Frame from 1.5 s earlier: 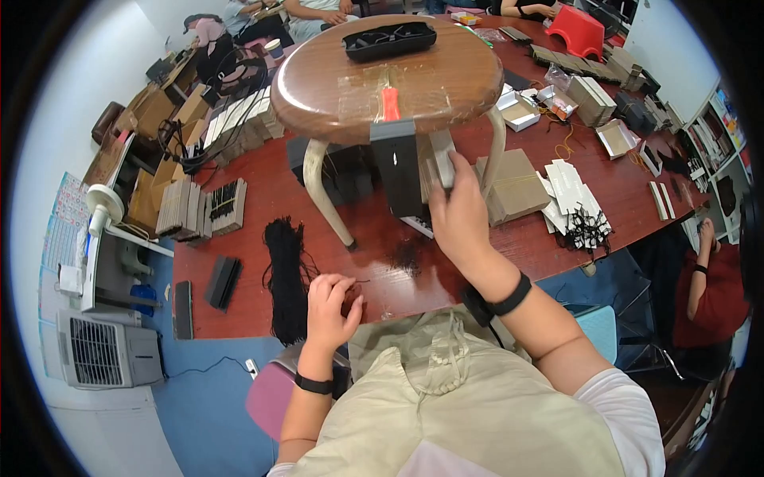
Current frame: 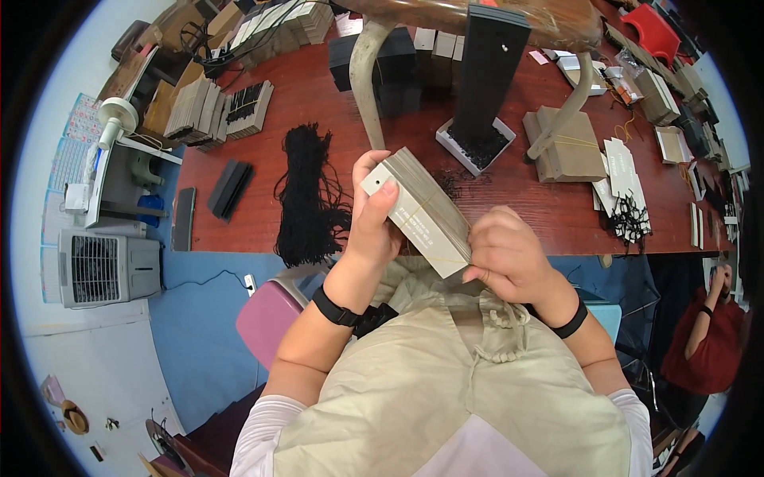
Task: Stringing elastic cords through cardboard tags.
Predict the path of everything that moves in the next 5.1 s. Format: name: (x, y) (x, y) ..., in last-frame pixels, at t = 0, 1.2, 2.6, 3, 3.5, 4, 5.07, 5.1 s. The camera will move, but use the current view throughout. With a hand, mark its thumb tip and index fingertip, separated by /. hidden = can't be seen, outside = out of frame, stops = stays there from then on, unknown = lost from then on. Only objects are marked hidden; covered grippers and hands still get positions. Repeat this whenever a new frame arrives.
stack of grey cardboard tags: (420, 212) (383, 225) (434, 218) (478, 203) (475, 241) (469, 238) (539, 219) (539, 218)
left hand: (385, 182)/(392, 153) (353, 201)/(373, 162) (432, 183)/(473, 206) (479, 274)/(464, 183) (446, 273)/(480, 219) (451, 271)/(482, 215) (526, 248)/(551, 194) (525, 248)/(550, 194)
right hand: (464, 280)/(476, 265) (657, 167)/(642, 165) (448, 274)/(416, 166) (500, 183)/(477, 159) (490, 280)/(493, 202) (485, 271)/(487, 201) (552, 251)/(561, 192) (551, 252)/(561, 192)

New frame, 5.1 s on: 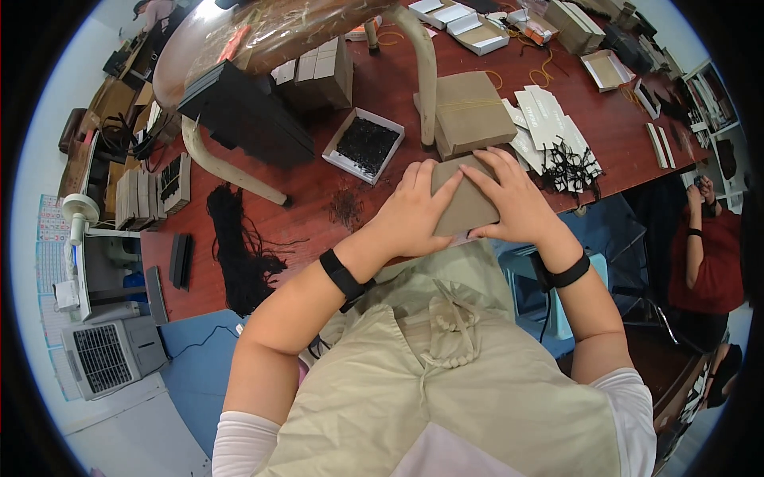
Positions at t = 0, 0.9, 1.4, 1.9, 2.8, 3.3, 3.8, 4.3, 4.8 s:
stack of grey cardboard tags: (463, 198) (479, 82) (468, 97) (466, 94) (463, 99) (473, 98) stops
black elastic cord: (286, 243) (286, 243) (286, 243) (286, 243) (286, 243) (286, 243) (286, 243) (286, 243) (323, 222)
left hand: (450, 236)/(458, 172) (319, 259)/(306, 221) (298, 265)/(281, 242) (300, 264)/(284, 242) unknown
right hand: (481, 231)/(467, 167) (494, 126)/(502, 62) (467, 145)/(474, 77) (463, 139)/(477, 69) (469, 127)/(473, 63) (510, 52)/(508, 57) (485, 63)/(482, 73) (504, 53)/(502, 50) (345, 233)/(337, 221)

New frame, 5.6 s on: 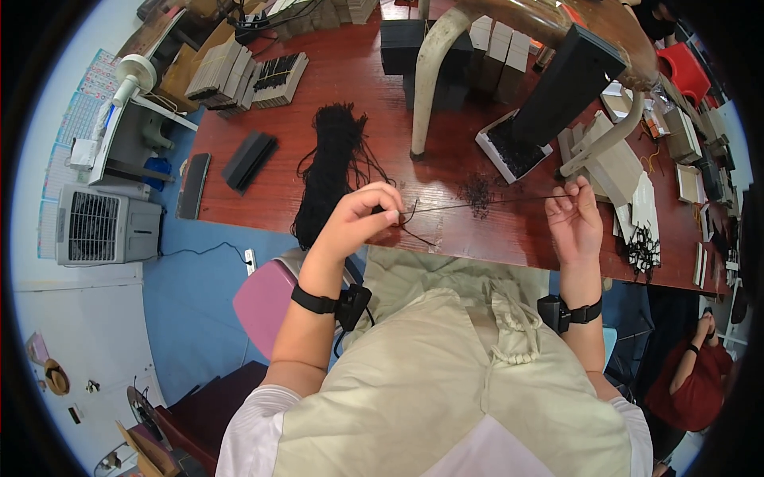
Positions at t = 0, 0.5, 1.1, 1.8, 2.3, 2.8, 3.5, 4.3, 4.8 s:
black elastic cord: (460, 206) (467, 218) (478, 225) (480, 213) (479, 197) (449, 223) (469, 218) (473, 217) (476, 220)
left hand: (395, 218)/(392, 221) (453, 199)/(466, 201) (467, 207)/(475, 195) (476, 221)/(477, 188) (473, 203)/(479, 203) (458, 206)/(459, 207) (467, 219)/(470, 217) (467, 219)/(472, 218) (473, 226)/(476, 224)
right hand: (590, 191)/(578, 179) (512, 199)/(499, 192) (499, 201)/(482, 197) (493, 211)/(482, 205) (488, 200)/(481, 193) (484, 216)/(491, 213) (495, 212)/(499, 195) (484, 220)/(486, 208) (486, 222)/(481, 215)

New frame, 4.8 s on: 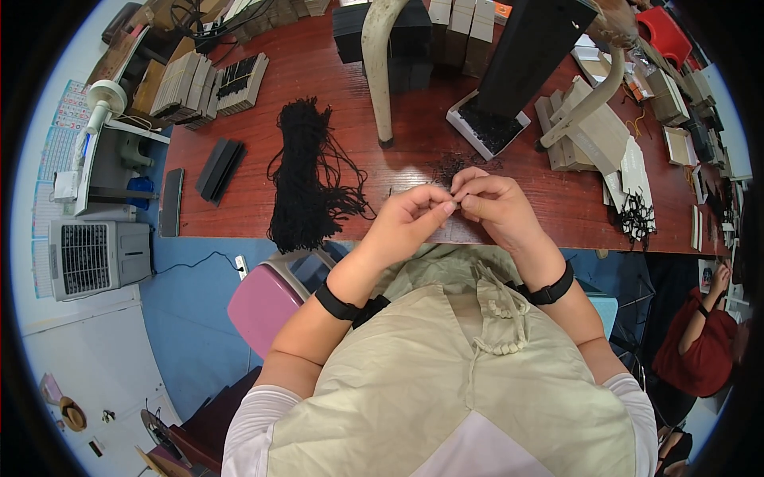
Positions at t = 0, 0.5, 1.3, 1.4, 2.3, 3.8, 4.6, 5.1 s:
black elastic cord: (455, 202) (453, 215) (467, 188) (468, 188) (474, 183) (455, 204) (462, 209) (473, 205)
left hand: (450, 209)/(454, 207) (451, 212)/(445, 207) (451, 203)/(447, 200) (451, 203)/(447, 199) (446, 208)/(447, 203) (440, 211)/(445, 207) (449, 207)/(447, 221) (469, 216)/(473, 221)
right hand: (463, 204)/(457, 196) (453, 224)/(452, 217) (467, 200)/(471, 201) (467, 199)/(471, 201) (464, 199)/(475, 197) (466, 206)/(465, 204) (471, 207)/(469, 206) (489, 212)/(490, 201)

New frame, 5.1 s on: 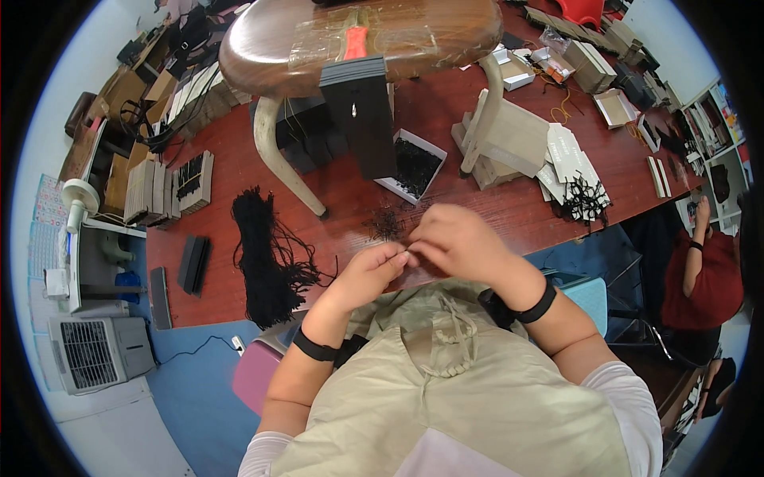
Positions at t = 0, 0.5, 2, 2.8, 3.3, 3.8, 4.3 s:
black elastic cord: (407, 249) (389, 251) (360, 126) (354, 148) (358, 148) stops
grey cardboard tag: hidden hidden (386, 129) (419, 129) (420, 130) (414, 146) (354, 193)
left hand: (407, 260)/(415, 262) (384, 259)/(396, 266) (342, 162)/(361, 163) (354, 167)/(356, 173) (359, 193)/(352, 189) (344, 199)/(343, 191) (349, 209)/(364, 215)
right hand: (421, 252)/(418, 242) (502, 177)/(506, 149) (403, 146)/(405, 134) (411, 149)/(432, 122) (405, 174)/(418, 156) (415, 218)/(379, 173) (369, 134)/(358, 121)

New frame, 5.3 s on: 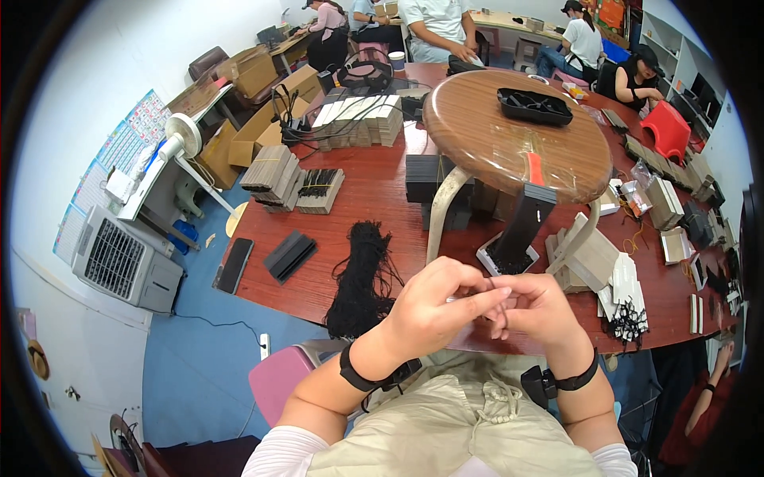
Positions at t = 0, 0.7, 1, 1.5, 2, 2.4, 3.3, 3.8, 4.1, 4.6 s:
black elastic cord: hidden (495, 297) (494, 310) (515, 310) (634, 321) hidden hidden hidden hidden hidden
grey cardboard tag: hidden (476, 310) (470, 316) (483, 309) (649, 270) hidden hidden hidden hidden hidden
black elastic cord: hidden hidden hidden hidden (434, 314) (444, 316) (475, 310) (474, 306) (477, 311) (468, 286)
left hand: (476, 306)/(502, 287) (473, 326)/(481, 297) (471, 333)/(479, 305) (476, 317)/(492, 292) (421, 305)/(418, 297) (440, 319)/(438, 312) (400, 327)/(416, 330) (470, 314)/(475, 321) (475, 318)/(478, 309) (468, 290)/(468, 288)
right hand: (497, 314)/(482, 285) (525, 288)/(513, 283) (514, 294)/(513, 293) (538, 301)/(538, 288) (653, 305)/(646, 309) (557, 305)/(557, 301) (575, 281)/(565, 276) (482, 309)/(476, 302) (480, 309)/(475, 306) (476, 278)/(473, 277)

